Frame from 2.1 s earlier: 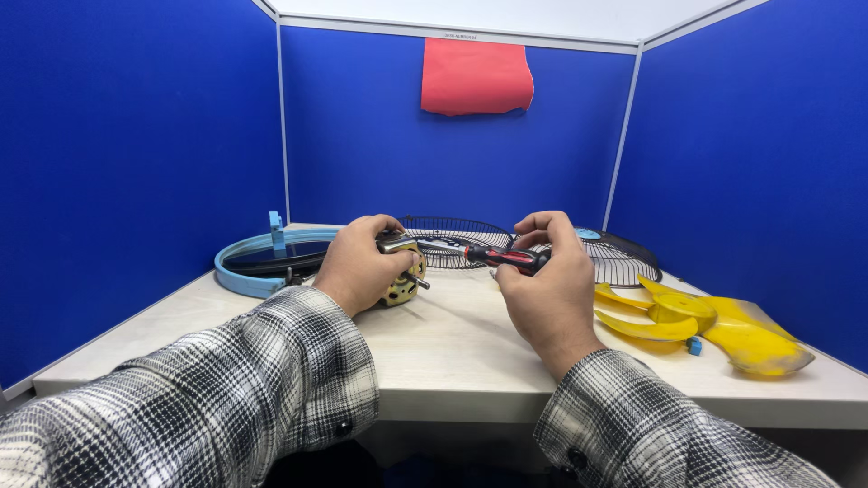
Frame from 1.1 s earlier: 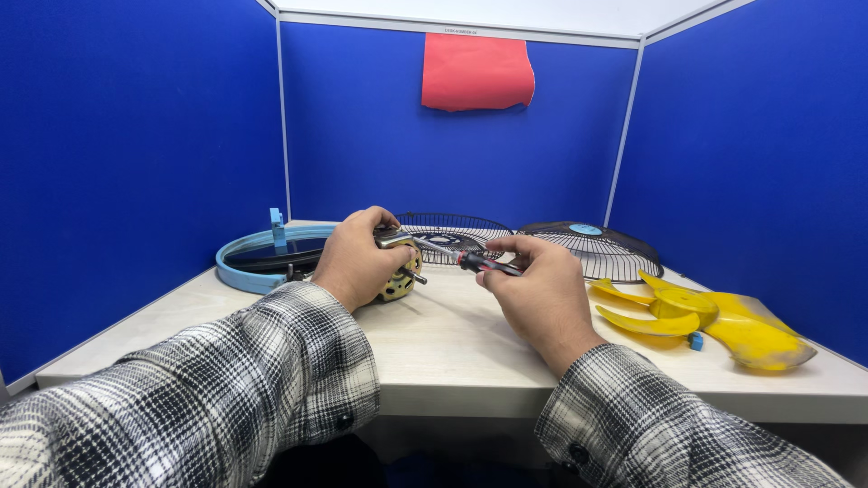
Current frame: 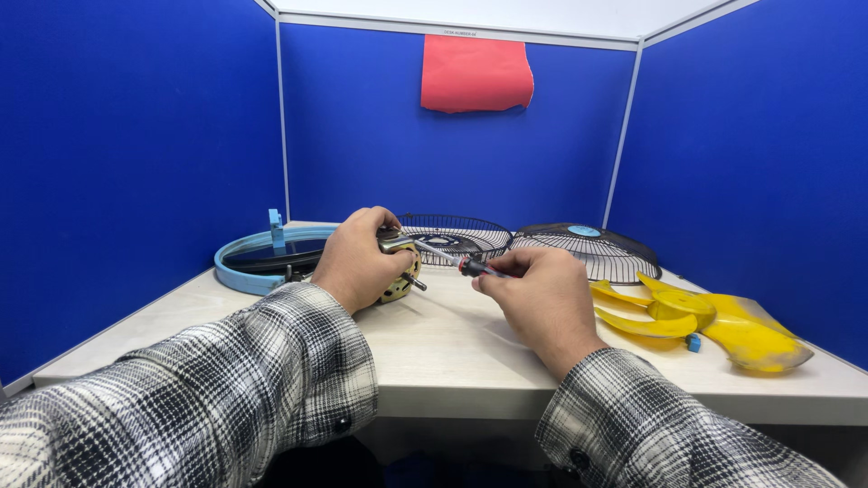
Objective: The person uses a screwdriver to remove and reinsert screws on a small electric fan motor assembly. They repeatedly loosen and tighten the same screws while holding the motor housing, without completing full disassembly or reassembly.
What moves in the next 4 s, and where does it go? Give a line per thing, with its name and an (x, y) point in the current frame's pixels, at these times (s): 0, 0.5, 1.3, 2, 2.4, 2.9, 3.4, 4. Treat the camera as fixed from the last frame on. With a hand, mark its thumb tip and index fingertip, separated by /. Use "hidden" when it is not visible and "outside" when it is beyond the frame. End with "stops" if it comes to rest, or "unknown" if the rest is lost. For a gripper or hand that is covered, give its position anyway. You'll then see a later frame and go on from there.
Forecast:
brass-colored fan motor: (393, 266) (394, 266) (395, 265) (399, 262) (406, 261) (406, 260) (408, 260) (413, 266)
left hand: (409, 254)/(392, 233) (410, 257)/(391, 233) (409, 257)/(392, 233) (414, 266)/(406, 233) (420, 266)/(410, 233) (420, 268)/(410, 235) (423, 265)/(407, 234) (425, 262)/(412, 235)
right hand: (478, 282)/(490, 276) (473, 268)/(486, 255) (477, 280)/(494, 275) (473, 287)/(476, 303) (482, 289)/(482, 308) (478, 284)/(491, 322) (486, 278)/(501, 287) (472, 286)/(499, 305)

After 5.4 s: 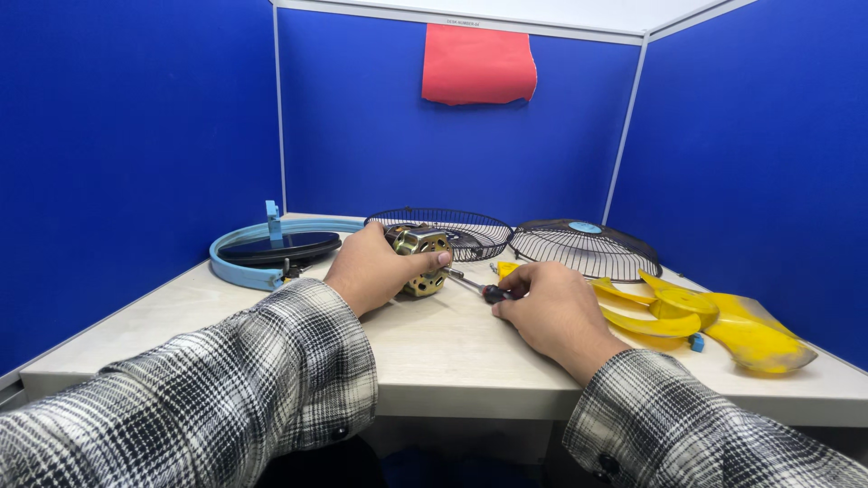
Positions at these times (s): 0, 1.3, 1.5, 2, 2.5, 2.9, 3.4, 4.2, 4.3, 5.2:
brass-colored fan motor: (420, 262) (438, 264) (439, 264) (440, 264) (444, 261) (448, 263) (442, 261) (450, 265) stops
long silver screw: hidden hidden hidden hidden (485, 231) (492, 228) (462, 246) (468, 240) stops
left hand: (450, 261)/(395, 250) (464, 264)/(415, 253) (467, 262)/(420, 251) (471, 262)/(425, 250) (463, 264)/(420, 200) (480, 285)/(423, 229) (443, 252)/(442, 234) (454, 243)/(448, 239) (455, 243)/(449, 238) (463, 241)/(455, 229)
right hand: (495, 309)/(504, 289) (508, 261)/(494, 253) (510, 267)/(513, 268) (507, 276)/(502, 273) (487, 228)/(489, 225) (504, 223)/(505, 219) (475, 246)/(465, 240) (478, 238)/(471, 257) (477, 238)/(470, 256) (488, 226)/(472, 244)

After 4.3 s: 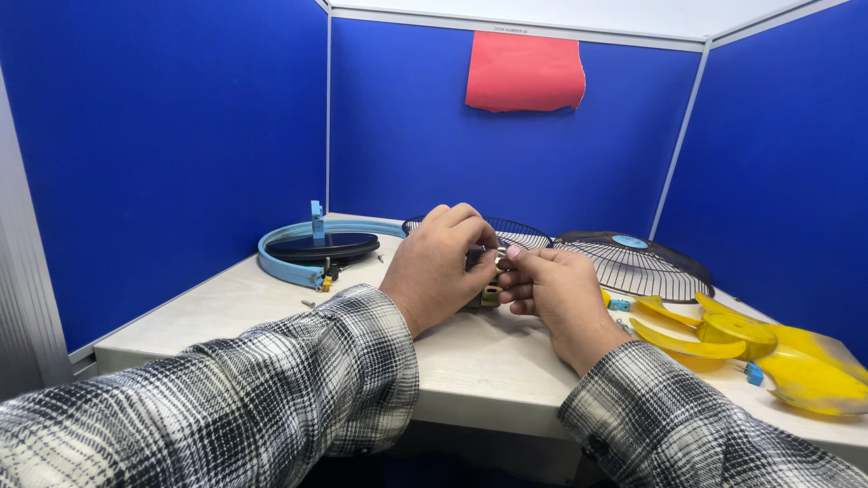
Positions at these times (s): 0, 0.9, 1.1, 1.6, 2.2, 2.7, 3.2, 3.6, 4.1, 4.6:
right hand: (512, 250)/(504, 268) (524, 239)/(506, 256) (516, 256)/(511, 250) (521, 241)/(509, 258) (520, 249)/(512, 258) (530, 244)/(522, 253) (520, 253)/(517, 247) (521, 250)/(517, 248) (520, 246)/(516, 254) (517, 250)/(517, 245)

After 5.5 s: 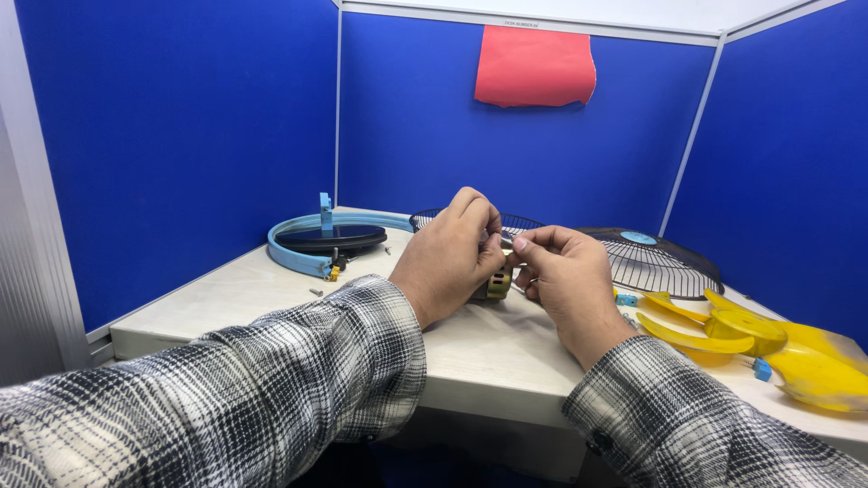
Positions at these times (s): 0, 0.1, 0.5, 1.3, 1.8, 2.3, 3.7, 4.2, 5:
brass-colored fan motor: (496, 272) (496, 273) (495, 274) (495, 274) (472, 266) stops
long silver screw: (510, 240) (508, 241) (511, 239) (509, 238) (489, 243) (495, 239) (477, 247) stops
left hand: (498, 241)/(487, 229) (498, 239)/(487, 230) (500, 240)/(488, 229) (495, 237)/(487, 228) (446, 237)/(438, 241) (466, 253)/(460, 250) (458, 245)/(458, 243) (452, 246)/(448, 252) (453, 237)/(447, 245)
right hand: (518, 237)/(513, 244) (517, 240)/(513, 241) (514, 245)/(516, 237) (516, 242)/(518, 240) (505, 247)/(505, 249) (508, 242)/(509, 247) (491, 254)/(490, 255) stops

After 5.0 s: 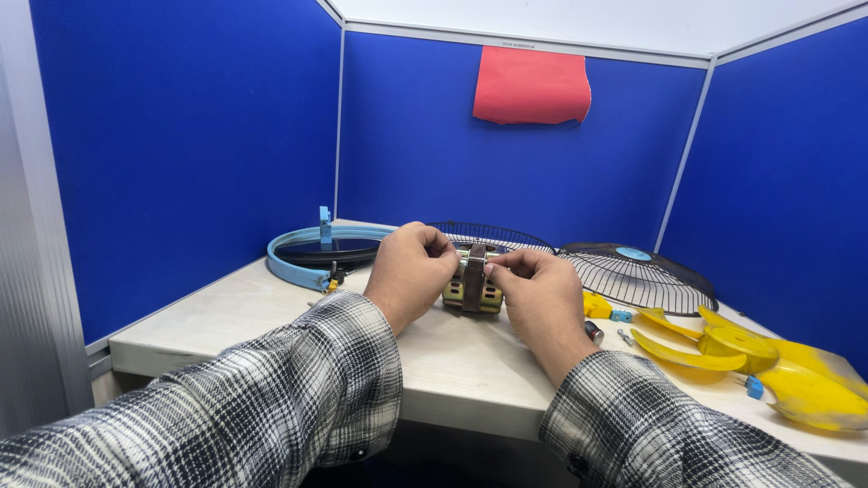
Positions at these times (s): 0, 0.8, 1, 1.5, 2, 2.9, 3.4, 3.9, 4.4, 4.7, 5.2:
small silver nut: hidden hidden hidden hidden (458, 262) (433, 315) (433, 315) (446, 308) (459, 252) stops
left hand: (454, 253)/(449, 260) (465, 261)/(447, 268) (465, 261)/(445, 269) (456, 255)/(448, 262) (454, 259)/(451, 265) (426, 252)/(431, 262) (431, 321)/(434, 314) (440, 308)/(436, 307) (453, 250)/(450, 252) (454, 246)/(448, 257) (455, 251)/(451, 260)

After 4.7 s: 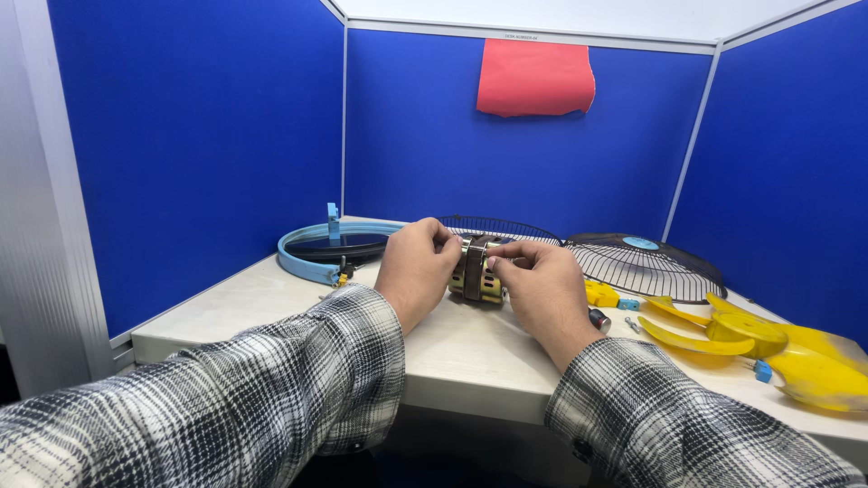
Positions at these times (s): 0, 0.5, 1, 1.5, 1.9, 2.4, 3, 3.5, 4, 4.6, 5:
left hand: (457, 238)/(452, 249) (458, 242)/(455, 252) (455, 243)/(454, 255) (457, 248)/(452, 256) (456, 250)/(453, 254) (457, 251)/(456, 248) (455, 252)/(456, 249) stops

